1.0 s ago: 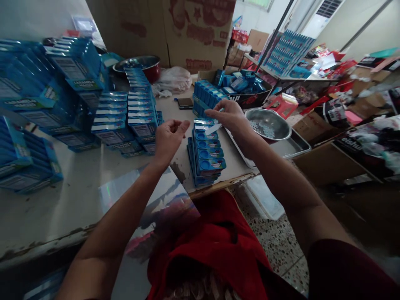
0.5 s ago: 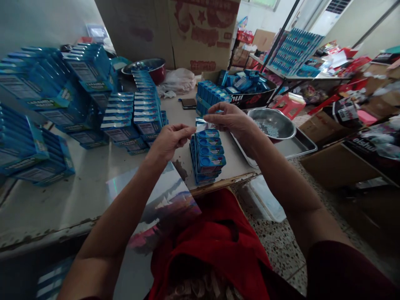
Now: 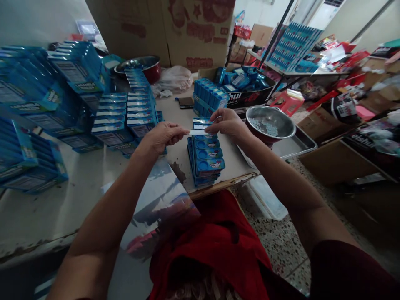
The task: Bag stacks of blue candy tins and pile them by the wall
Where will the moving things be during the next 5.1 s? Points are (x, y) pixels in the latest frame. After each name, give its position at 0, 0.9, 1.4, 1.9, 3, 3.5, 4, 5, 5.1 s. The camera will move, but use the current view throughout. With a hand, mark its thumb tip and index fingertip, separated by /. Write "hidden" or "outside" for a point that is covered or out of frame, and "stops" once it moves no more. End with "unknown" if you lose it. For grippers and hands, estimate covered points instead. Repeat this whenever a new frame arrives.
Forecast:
shiny holographic sticker sheet: (152, 204) (152, 204) (152, 201) (146, 201) (141, 209) stops
silver sticker strip: (198, 133) (207, 134) stops
silver sticker strip: hidden hidden hidden hidden hidden hidden (129, 186) (203, 144) (201, 141)
silver sticker strip: hidden hidden hidden hidden hidden hidden (141, 207) (218, 164) (218, 161)
left hand: (190, 132)/(182, 136) (201, 140)/(193, 146) (136, 185)/(126, 172) (126, 172)/(130, 174) (123, 175)/(128, 176) (122, 177)/(126, 177) (120, 165)/(121, 165) (202, 142)/(191, 148) (201, 140)/(190, 145)
right hand: (204, 131)/(211, 120) (207, 135)/(219, 128) unknown

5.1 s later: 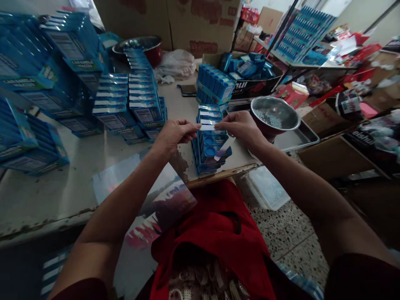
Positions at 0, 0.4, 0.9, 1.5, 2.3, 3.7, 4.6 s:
silver sticker strip: (208, 127) (206, 130) (213, 130) (215, 131) (214, 131) hidden (212, 131)
silver sticker strip: (223, 148) (223, 148) (228, 147) (224, 149) (223, 149) (213, 139) (207, 140)
left hand: (208, 126)/(195, 131) (204, 128)/(194, 133) (202, 133)/(191, 140) (221, 159)/(213, 153) (206, 137)/(202, 140) (206, 141)/(196, 147) (204, 139)/(192, 145)
right hand: (212, 126)/(221, 129) (211, 129)/(219, 131) (216, 127)/(228, 129) (226, 120)/(231, 128) (218, 134)/(236, 138) (218, 129)/(227, 135) (216, 136)/(221, 141)

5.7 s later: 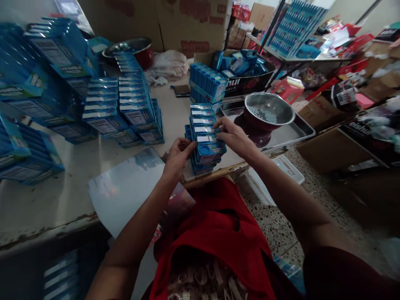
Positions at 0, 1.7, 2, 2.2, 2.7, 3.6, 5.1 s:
left hand: (197, 141)/(189, 144) (185, 124)/(184, 116) (136, 158)/(133, 155) (138, 169)/(125, 157) (128, 163)/(133, 164) (125, 165)/(130, 167) (192, 149)/(182, 158)
right hand: (216, 136)/(214, 131) (222, 133)/(209, 125) (218, 155)/(212, 144) (159, 194)/(150, 183) (147, 167)/(142, 162) (142, 169)/(142, 168) (211, 146)/(215, 151)

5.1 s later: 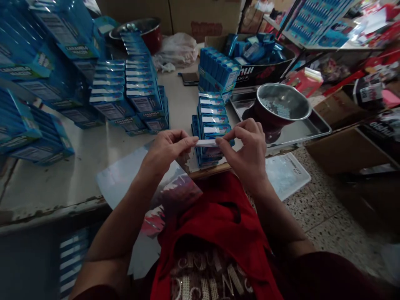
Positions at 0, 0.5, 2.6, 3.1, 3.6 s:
left hand: (201, 139)/(190, 148) (205, 136)/(192, 146) (35, 64)/(67, 74) (142, 154)/(142, 155) (138, 152)/(141, 156)

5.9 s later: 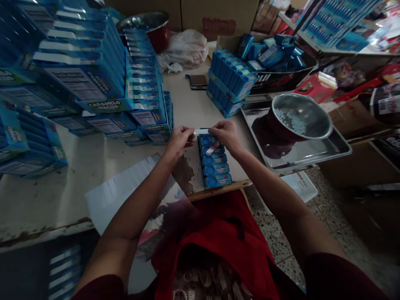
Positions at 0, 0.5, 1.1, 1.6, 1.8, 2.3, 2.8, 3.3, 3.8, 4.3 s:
shiny holographic sticker sheet: (141, 204) (141, 204) (141, 204) (141, 204) (141, 204) (141, 204) (141, 204) (141, 204) (149, 207) (148, 209)
silver sticker strip: (212, 148) (213, 149) (211, 146) (209, 142) (200, 141) (204, 141) (205, 140) (210, 141) stops
left hand: (196, 130)/(192, 132) (198, 129)/(193, 133) (198, 136)/(190, 137) (205, 145)/(198, 149) (197, 141)/(192, 147) (199, 139)/(195, 144) (203, 140)/(195, 146) (184, 149)/(180, 149) (148, 165)/(145, 162) (145, 164)/(146, 165)

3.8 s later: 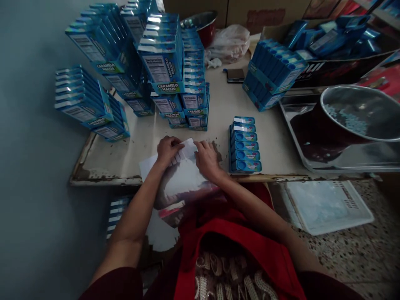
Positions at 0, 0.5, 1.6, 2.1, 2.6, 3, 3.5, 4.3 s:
silver sticker strip: hidden hidden hidden (216, 156) (233, 147) (246, 133) (239, 136) (243, 137)
left hand: (184, 146)/(181, 144) (182, 145)/(182, 146) (181, 144)/(181, 146) (198, 140)/(196, 145) (233, 149)/(222, 151) (241, 132)/(229, 138) (236, 135)/(227, 140) (233, 133)/(226, 137)
right hand: (198, 153)/(192, 145) (193, 147)/(187, 141) (197, 149)/(195, 148) (226, 152)/(225, 153) (239, 140)/(244, 146) (251, 131)/(254, 136) (247, 134)/(248, 136) (247, 133)/(258, 130)

